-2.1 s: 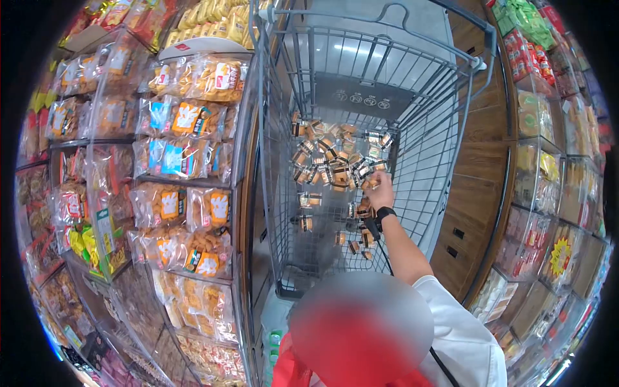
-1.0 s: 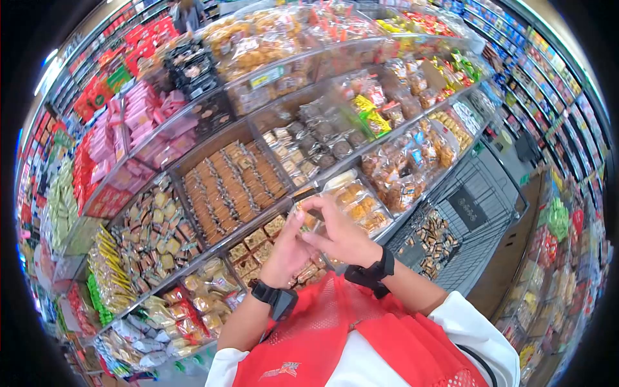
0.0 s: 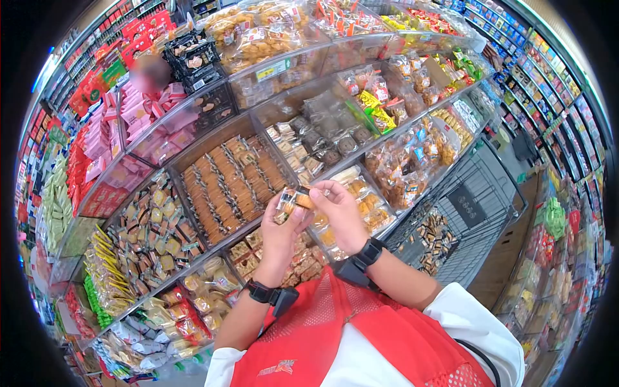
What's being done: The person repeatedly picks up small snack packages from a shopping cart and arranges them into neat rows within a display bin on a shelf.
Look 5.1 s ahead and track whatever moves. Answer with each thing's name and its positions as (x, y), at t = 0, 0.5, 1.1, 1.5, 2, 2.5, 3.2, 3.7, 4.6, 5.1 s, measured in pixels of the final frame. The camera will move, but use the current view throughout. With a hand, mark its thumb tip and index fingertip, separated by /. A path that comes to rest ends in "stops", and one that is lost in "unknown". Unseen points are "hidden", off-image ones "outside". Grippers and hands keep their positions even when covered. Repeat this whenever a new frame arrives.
bunch of clear-wrapped brown snack packets: (294, 201) (316, 199) (262, 185) (222, 204) (220, 205) (222, 203) (269, 207) (268, 206) (266, 191) (282, 208)
left hand: (300, 209)/(289, 192) (308, 197)/(311, 187) (252, 197)/(253, 182) (221, 204)/(222, 191) (213, 206)/(216, 193) (209, 201)/(214, 186) (245, 197)/(260, 190) (254, 202)/(253, 187) (268, 202)/(252, 180) (269, 217)/(269, 199)
right hand: (312, 193)/(311, 186) (324, 206)/(328, 186) (270, 184)/(269, 170) (253, 157)/(254, 157) (249, 165)/(244, 148) (241, 173)/(235, 157) (275, 213)/(272, 196) (276, 210)/(274, 193) (276, 187)/(270, 189) (286, 216)/(273, 201)

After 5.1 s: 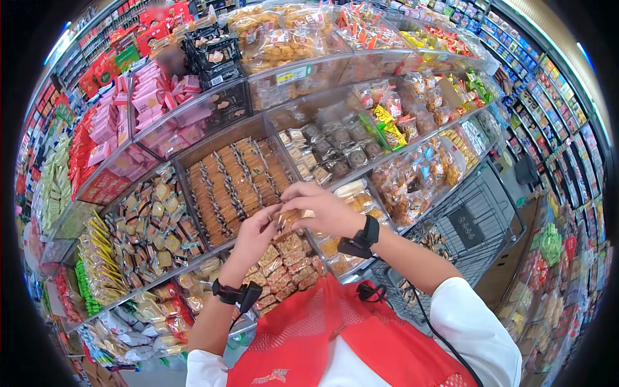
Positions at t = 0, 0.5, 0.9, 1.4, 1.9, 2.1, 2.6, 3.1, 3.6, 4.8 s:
bunch of clear-wrapped brown snack packets: (291, 217) (282, 204) (283, 208) (264, 177) (256, 169) (255, 169) (265, 167) hidden hidden hidden
left hand: (276, 224)/(277, 206) (289, 222)/(271, 194) (282, 224)/(271, 200) (270, 191)/(262, 160) (257, 205)/(244, 173) (256, 203)/(243, 173) (263, 194)/(253, 169) (275, 199)/(269, 170) (351, 232)/(353, 215) (429, 244)/(434, 244)
right hand: (295, 226)/(284, 209) (287, 213)/(281, 193) (286, 215)/(279, 200) (276, 181)/(272, 172) (264, 177)/(259, 166) (261, 177)/(255, 166) (266, 175)/(265, 164) (409, 217)/(406, 213) (431, 278)/(435, 277) (441, 258)/(442, 264)

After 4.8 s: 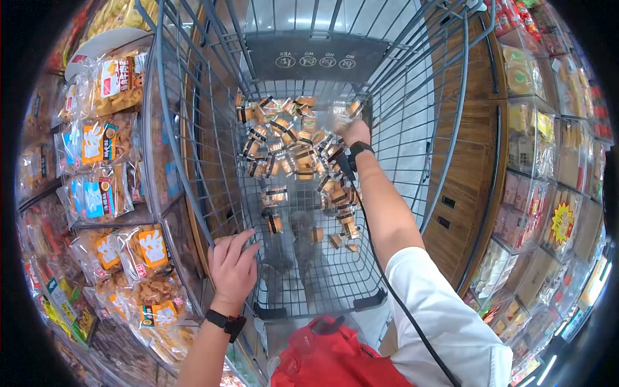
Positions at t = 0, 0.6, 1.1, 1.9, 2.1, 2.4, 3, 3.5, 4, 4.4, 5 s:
bunch of clear-wrapped brown snack packets: (343, 120) (320, 127) (309, 116) (269, 116) (279, 140) (286, 314) outside outside outside outside outside
left hand: (247, 256)/(255, 246) (249, 256)/(255, 249) (250, 255)/(255, 250) (249, 256)/(253, 254) (250, 256)/(253, 256) (239, 308)/(230, 290) outside outside outside outside outside
right hand: (335, 128)/(349, 130) (312, 130)/(324, 119) (309, 123)/(323, 114) (249, 130)/(262, 121) (276, 155)/(277, 144) (300, 343)/(274, 290) outside unknown

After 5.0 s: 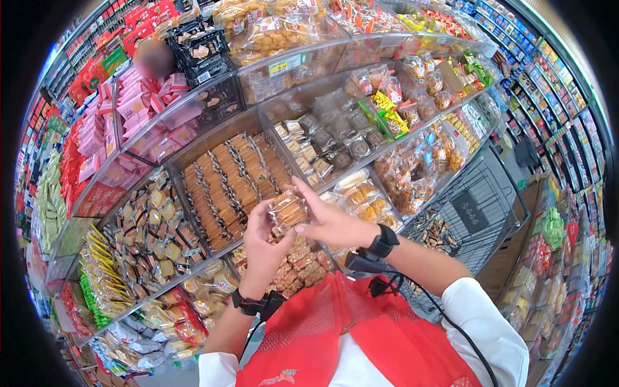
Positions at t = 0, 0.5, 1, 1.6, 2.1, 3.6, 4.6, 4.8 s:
bunch of clear-wrapped brown snack packets: (288, 211) (283, 200) (262, 185) (265, 185) hidden hidden hidden hidden
left hand: (294, 227)/(272, 199) (288, 216)/(271, 187) (259, 224)/(253, 198) (261, 193)/(255, 184) (271, 195)/(269, 177) (456, 209)/(461, 209) (454, 210)/(456, 212) (455, 211)/(456, 212)
right hand: (298, 228)/(296, 177) (293, 215)/(282, 186) (272, 189)/(260, 174) (269, 195)/(262, 175) (275, 181)/(273, 180) (423, 257)/(420, 253) (431, 224)/(432, 227) (436, 219)/(439, 222)

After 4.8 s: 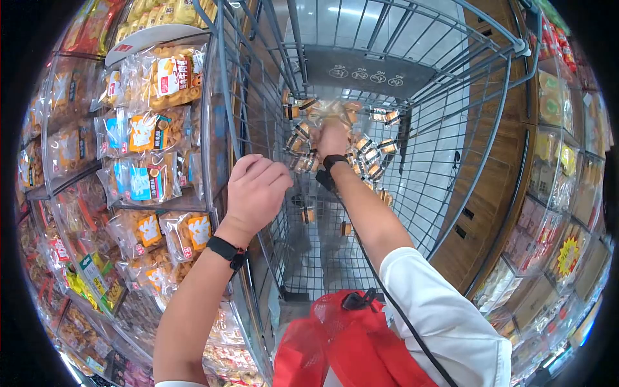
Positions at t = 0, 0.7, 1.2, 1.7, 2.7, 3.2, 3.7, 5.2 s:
bunch of clear-wrapped brown snack packets: (331, 116) (320, 136) (341, 115) (318, 116) outside outside outside outside
left hand: (282, 181)/(285, 186) (283, 182)/(285, 189) (286, 184)/(287, 191) (290, 185)/(292, 193) outside/(259, 376) outside outside outside
right hand: (315, 129)/(325, 126) (315, 149)/(315, 142) (334, 127)/(330, 116) (312, 128)/(317, 108) outside outside outside outside

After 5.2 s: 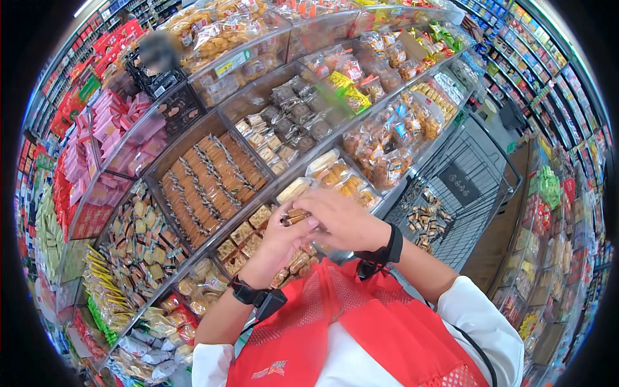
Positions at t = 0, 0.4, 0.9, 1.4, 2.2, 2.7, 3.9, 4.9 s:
bunch of clear-wrapped brown snack packets: (297, 217) (295, 211) (268, 213) (235, 184) (233, 188) (236, 187) hidden hidden
left hand: (314, 219)/(309, 198) (281, 202)/(299, 192) (249, 196)/(272, 190) (238, 200)/(227, 178) (233, 203)/(223, 187) (240, 202)/(231, 193) (242, 179)/(240, 159) (434, 185)/(441, 182)
right hand: (309, 237)/(298, 205) (304, 228)/(287, 197) (277, 227)/(257, 197) (240, 198)/(231, 165) (252, 191)/(244, 178) (242, 189)/(247, 179) (438, 242)/(435, 245) (437, 206)/(446, 198)

